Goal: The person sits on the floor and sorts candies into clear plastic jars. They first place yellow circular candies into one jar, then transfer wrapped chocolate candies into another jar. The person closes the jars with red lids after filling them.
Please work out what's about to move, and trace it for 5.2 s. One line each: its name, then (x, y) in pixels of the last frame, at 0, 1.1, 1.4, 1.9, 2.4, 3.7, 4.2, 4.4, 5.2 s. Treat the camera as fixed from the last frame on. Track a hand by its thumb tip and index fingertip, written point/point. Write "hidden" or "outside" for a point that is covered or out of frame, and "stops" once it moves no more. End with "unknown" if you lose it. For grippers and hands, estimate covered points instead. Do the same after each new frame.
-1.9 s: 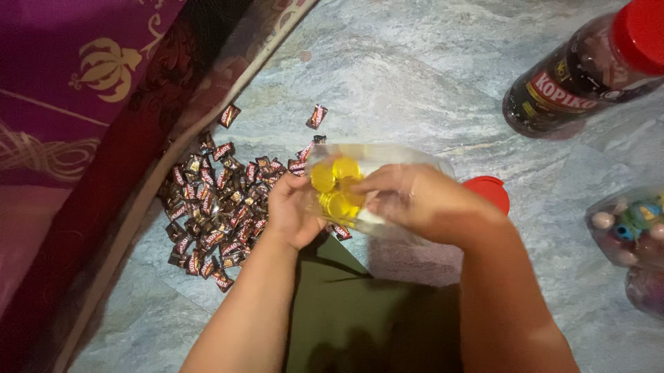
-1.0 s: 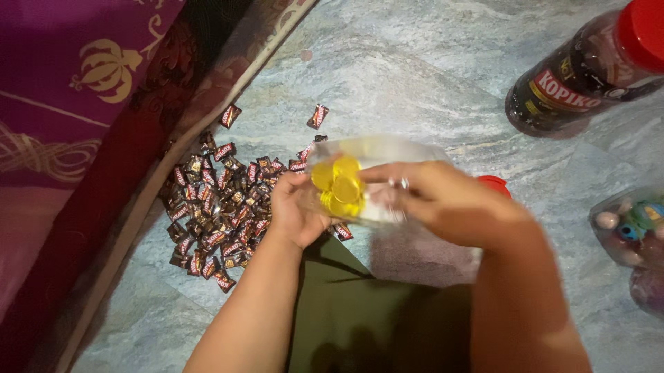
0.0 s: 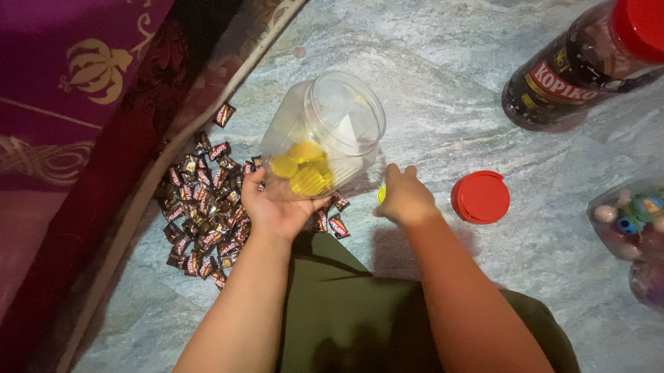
clear square plastic jar: (323, 137) (326, 139) (342, 150) (359, 174) (406, 205) (392, 175) (389, 171) (389, 170) (379, 180)
yellow coin candy: (384, 194) (414, 160) (416, 163) (378, 180) hidden hidden hidden hidden hidden
left hand: (260, 168)/(294, 145) (262, 167)/(297, 145) (271, 168)/(312, 146) (284, 172)/(324, 151) (321, 182)/(363, 173) (323, 171)/(362, 166) (321, 169)/(359, 163) (319, 168)/(356, 162) (314, 175)/(359, 159)
right hand: (378, 215)/(392, 178) (433, 156)/(434, 147) (439, 161)/(438, 147) (402, 201)/(384, 182) (367, 227)/(350, 170) (492, 169)/(506, 148) (443, 206)/(473, 162) (442, 205)/(467, 160) (446, 264)/(459, 129)

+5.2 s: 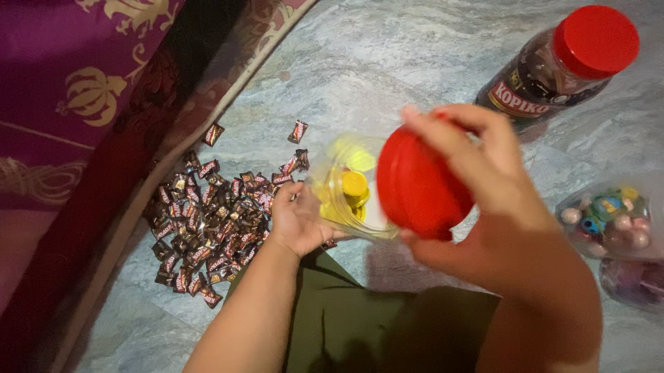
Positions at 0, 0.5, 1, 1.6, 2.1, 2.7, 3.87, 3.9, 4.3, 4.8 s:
clear square plastic jar: (358, 186) (347, 200) (337, 193) (338, 190) (335, 200) (332, 216) (338, 213) (338, 213) (344, 180) (334, 191)
red lid with handle: (427, 178) (385, 197) (372, 188) (375, 179) (376, 187) (373, 199) (382, 187) (383, 186) (398, 153) (376, 175)
left hand: (299, 182)/(340, 169) (311, 185)/(348, 175) (304, 184)/(344, 169) (299, 182)/(343, 175) (303, 170)/(348, 175) (316, 179)/(353, 184) (310, 180)/(348, 185) (312, 183)/(347, 186) (297, 185)/(319, 156) (310, 174)/(345, 171)
right hand: (409, 237)/(404, 119) (402, 256)/(357, 161) (377, 243)/(344, 151) (365, 232)/(350, 138) (369, 242)/(339, 152) (375, 256)/(331, 173) (368, 243)/(343, 158) (369, 243)/(344, 157) (371, 189)/(382, 108) (362, 226)/(344, 147)

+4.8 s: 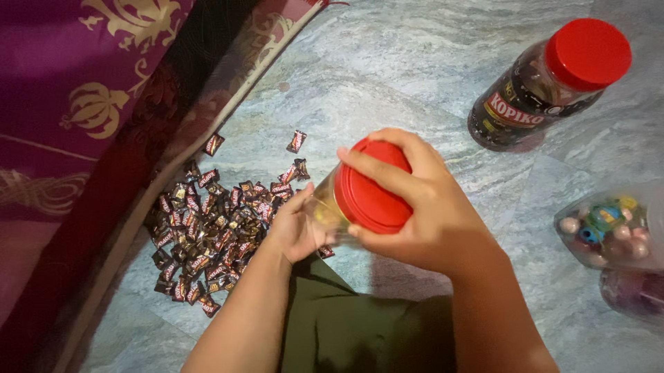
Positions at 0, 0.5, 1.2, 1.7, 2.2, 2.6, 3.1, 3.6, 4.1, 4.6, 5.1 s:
clear square plastic jar: (334, 199) (346, 186) (339, 184) (353, 179) (346, 197) (345, 195) (361, 197) (384, 205) (507, 204) (563, 191) (575, 186)
red lid with handle: (376, 186) (388, 168) (375, 164) (386, 161) (373, 183) (377, 174) (352, 159) (389, 154) (534, 167) (607, 155) (622, 153)
left hand: (310, 181)/(344, 178) (337, 214)/(324, 165) (364, 220)/(319, 175) (363, 216)/(320, 180) (373, 226)/(329, 172) (374, 222)/(325, 174) (373, 231)/(330, 171) (381, 238)/(349, 169) (479, 223)/(475, 158) (525, 192)/(546, 145) (542, 183)/(560, 144)
right hand: (362, 235)/(344, 157) (351, 198)/(371, 126) (345, 195)/(360, 128) (357, 186)/(378, 128) (361, 222)/(351, 160) (344, 198)/(367, 144) (383, 217)/(400, 141) (411, 218)/(418, 167) (525, 225)/(554, 185) (576, 212)/(626, 188) (572, 212)/(635, 195)

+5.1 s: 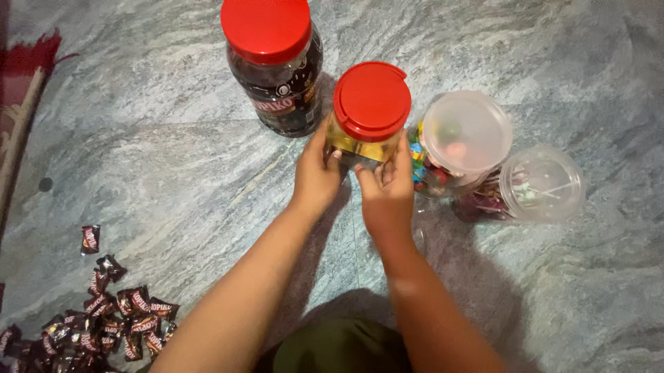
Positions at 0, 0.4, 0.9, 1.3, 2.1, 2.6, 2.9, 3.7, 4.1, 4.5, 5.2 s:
red lid with handle: (371, 99) (389, 101) stops
tall Kopiko jar: (278, 83) (278, 83) (281, 87) (279, 94) (171, 333) outside outside outside outside outside outside
plain round red lid: (266, 25) (266, 25) (268, 25) (262, 41) outside outside outside hidden hidden hidden hidden
left hand: (339, 151)/(330, 112) (324, 154)/(318, 126) (298, 103)/(220, 39) (292, 102)/(219, 47) (201, 358)/(78, 353) outside outside unknown
right hand: (360, 171)/(399, 129) (375, 179)/(428, 129) (276, 63)/outside (254, 84)/(305, 11) outside/(152, 315) outside outside unknown

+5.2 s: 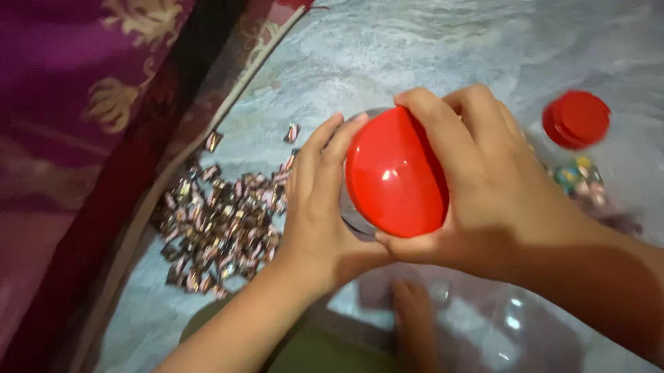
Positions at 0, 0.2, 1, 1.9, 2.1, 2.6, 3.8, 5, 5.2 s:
tall Kopiko jar: (376, 176) (388, 132) (358, 117) (256, 160) (243, 194) (251, 244) (266, 265) (276, 266) (281, 275)
plain round red lid: (400, 172) (409, 115) (368, 87) (250, 133) (235, 166) (243, 222) (248, 253) (261, 250) (263, 261)
left hand: (403, 240)/(359, 118) (407, 185)/(375, 72) (380, 160)/(337, 73) (277, 195)/(208, 125) (272, 220)/(199, 159) (292, 252)/(211, 222) (290, 298)/(232, 229) (302, 303)/(256, 222) (296, 320)/(266, 229)
right hand: (394, 236)/(402, 102) (406, 186)/(410, 57) (373, 158)/(368, 52) (267, 184)/(262, 93) (262, 213)/(235, 124) (254, 268)/(234, 182) (289, 284)/(225, 206) (296, 292)/(235, 197) (304, 297)/(225, 214)

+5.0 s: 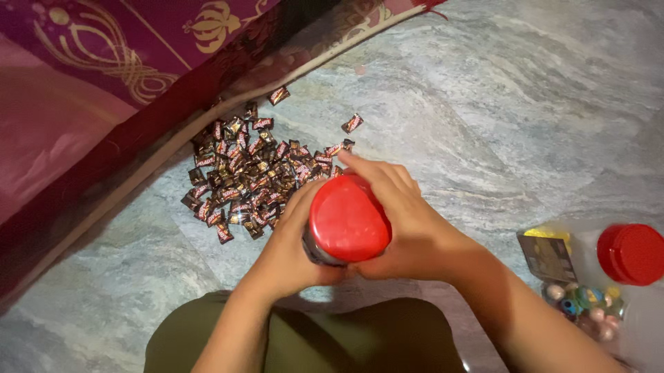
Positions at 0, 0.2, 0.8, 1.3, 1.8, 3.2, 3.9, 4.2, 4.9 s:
tall Kopiko jar: (334, 233) (336, 244) (350, 226) (405, 196) (416, 160) (379, 162) stops
plain round red lid: (351, 218) (353, 230) (414, 179) (437, 193) (431, 197) (403, 201) (403, 201) (403, 201) hidden
handful of dark wrapped candies: hidden hidden hidden hidden hidden (278, 219) (271, 216) (272, 202) (358, 147)
left hand: (348, 277)/(333, 184) (339, 291)/(338, 194) (356, 277)/(324, 188) (416, 242)/(379, 161) (430, 200)/(390, 130) (273, 236)/(263, 213) (263, 222)/(260, 205) (264, 207)/(260, 188) (339, 155)/(342, 141)
right hand: (358, 268)/(343, 155) (366, 277)/(333, 169) (398, 210)/(423, 140) (411, 213)/(442, 170) (412, 214)/(442, 175) (290, 221)/(285, 205) (279, 220)/(279, 204) (280, 208)/(284, 190) (367, 153)/(375, 135)

